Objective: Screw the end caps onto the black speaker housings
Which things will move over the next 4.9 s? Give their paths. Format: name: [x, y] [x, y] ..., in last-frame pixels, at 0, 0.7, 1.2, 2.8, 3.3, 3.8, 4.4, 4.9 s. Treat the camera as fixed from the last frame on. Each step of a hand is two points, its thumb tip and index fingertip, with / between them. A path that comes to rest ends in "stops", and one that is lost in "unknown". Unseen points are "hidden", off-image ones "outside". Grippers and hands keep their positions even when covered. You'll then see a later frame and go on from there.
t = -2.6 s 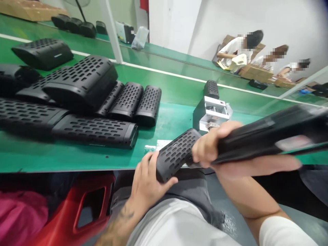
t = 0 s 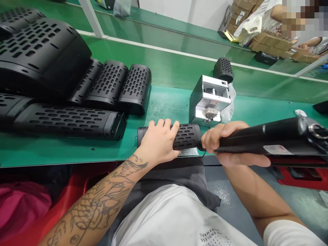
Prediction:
black electric screwdriver: [264, 139] [249, 95] [267, 101] [257, 92] [261, 153] [228, 124] [221, 138] [281, 89]
black perforated speaker housing: [170, 137] [180, 134] [175, 139] [178, 136] [169, 138] [166, 138] [165, 139] [171, 136]
left hand: [177, 149]/[175, 124] [160, 149]/[162, 126] [156, 152]/[140, 124] [158, 153]/[145, 126] [160, 154]/[147, 127] [161, 155]/[147, 128] [162, 155]/[146, 127] [158, 152]/[147, 128]
right hand: [279, 167]/[221, 140] [260, 95]/[232, 94] [280, 107]/[247, 95] [267, 90]/[239, 88] unknown

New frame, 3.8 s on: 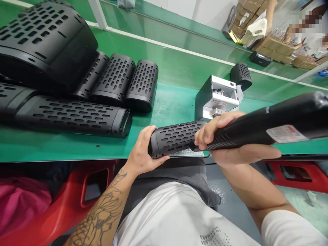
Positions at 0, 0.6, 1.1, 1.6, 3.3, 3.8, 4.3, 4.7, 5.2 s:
black electric screwdriver: [264, 127] [256, 141] [302, 94] [267, 97] [175, 159] [227, 121] [254, 101] [267, 91] [298, 103]
black perforated speaker housing: [179, 138] [179, 139] [183, 137] [185, 138] [159, 149] [195, 15] [191, 40] [196, 59] [196, 59]
black perforated speaker housing: [142, 85] [142, 85] [142, 85] [142, 85] [142, 85] [142, 85] [142, 85] [145, 82] [163, 98]
left hand: [167, 154]/[155, 127] [168, 154]/[154, 125] [165, 151]/[155, 126] [164, 150]/[153, 125] [166, 157]/[161, 129] [179, 73]/[151, 52] [184, 67]/[174, 61] [155, 92]/[133, 71] [157, 111]/[154, 82]
right hand: [310, 156]/[220, 130] [286, 175]/[211, 139] outside/[276, 84] [282, 98]/[248, 93] unknown

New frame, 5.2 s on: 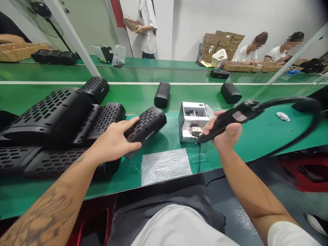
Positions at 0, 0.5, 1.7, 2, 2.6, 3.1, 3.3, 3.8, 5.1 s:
black electric screwdriver: [228, 121] hidden hidden [218, 160] [214, 113] [224, 116] [215, 113] hidden hidden
black perforated speaker housing: [143, 130] [167, 164] [168, 164] [169, 164] [165, 161] [162, 165] stops
left hand: [140, 142]/[136, 119] [151, 178]/[168, 160] [153, 179]/[170, 162] [152, 179]/[170, 162] [150, 175]/[163, 157] [151, 178]/[133, 152] [151, 177]/[135, 152] [153, 178]/[137, 153] [155, 180]/[137, 154]

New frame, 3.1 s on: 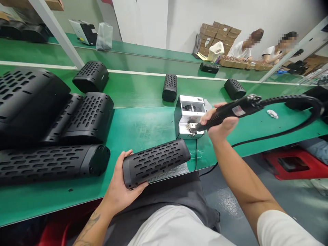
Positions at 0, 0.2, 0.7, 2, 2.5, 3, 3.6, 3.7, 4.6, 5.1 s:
black electric screwdriver: [229, 113] [218, 109] hidden hidden [215, 109] [231, 114] [219, 111] [223, 113] [129, 190] [131, 203]
black perforated speaker housing: [156, 163] [157, 163] [160, 160] [158, 161] [160, 162] [158, 164] [160, 162] [161, 163] [150, 167] [149, 167]
left hand: [144, 178]/[123, 150] [144, 176]/[125, 151] [147, 178]/[128, 151] [149, 180]/[128, 153] [149, 178]/[130, 155] [148, 179]/[130, 156] [150, 179]/[130, 155] [150, 180]/[130, 155] [152, 183]/[133, 151] [153, 181]/[134, 151]
right hand: [237, 114]/[215, 108] [224, 109]/[207, 109] unknown

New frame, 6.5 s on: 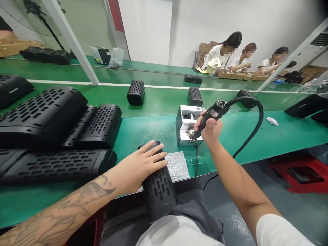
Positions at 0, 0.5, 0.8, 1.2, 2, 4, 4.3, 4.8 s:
black electric screwdriver: [209, 119] [254, 139] [227, 148] [213, 151] [215, 115] [186, 183] [183, 168] [173, 162]
black perforated speaker housing: [157, 181] [160, 162] [161, 163] [161, 162] [163, 163] [155, 170] [159, 167] [158, 167]
left hand: [143, 176]/[167, 165] [162, 175]/[156, 155] [162, 175]/[157, 156] [163, 175]/[158, 156] [157, 176]/[156, 153] [151, 189]/[143, 161] [146, 186]/[135, 157] [147, 186]/[137, 158]
right hand: [212, 117]/[202, 116] [281, 148]/[227, 129] [232, 167]/[203, 147] [217, 171]/[193, 154] [221, 116]/[207, 114] [228, 220]/[176, 167] [195, 195]/[167, 159] [174, 186]/[160, 165]

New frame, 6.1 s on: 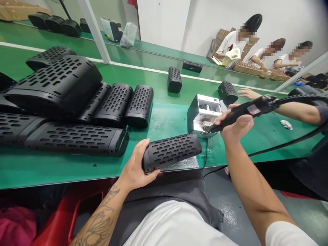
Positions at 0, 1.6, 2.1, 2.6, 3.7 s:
black electric screwdriver: [241, 113] [170, 160] [158, 159] [285, 113] [282, 115]
black perforated speaker housing: [172, 152] [161, 155] [160, 155] [160, 68] [168, 73]
black perforated speaker housing: [174, 79] [174, 79] [174, 79] [174, 79] [193, 65]
left hand: [155, 166]/[148, 141] [163, 170]/[151, 140] [161, 171]/[155, 141] [161, 82]/[138, 75] [186, 62]/[180, 67]
right hand: [250, 112]/[227, 109] [163, 210]/[149, 164] [157, 195]/[145, 159] outside/[274, 106] [313, 117]/[264, 110]

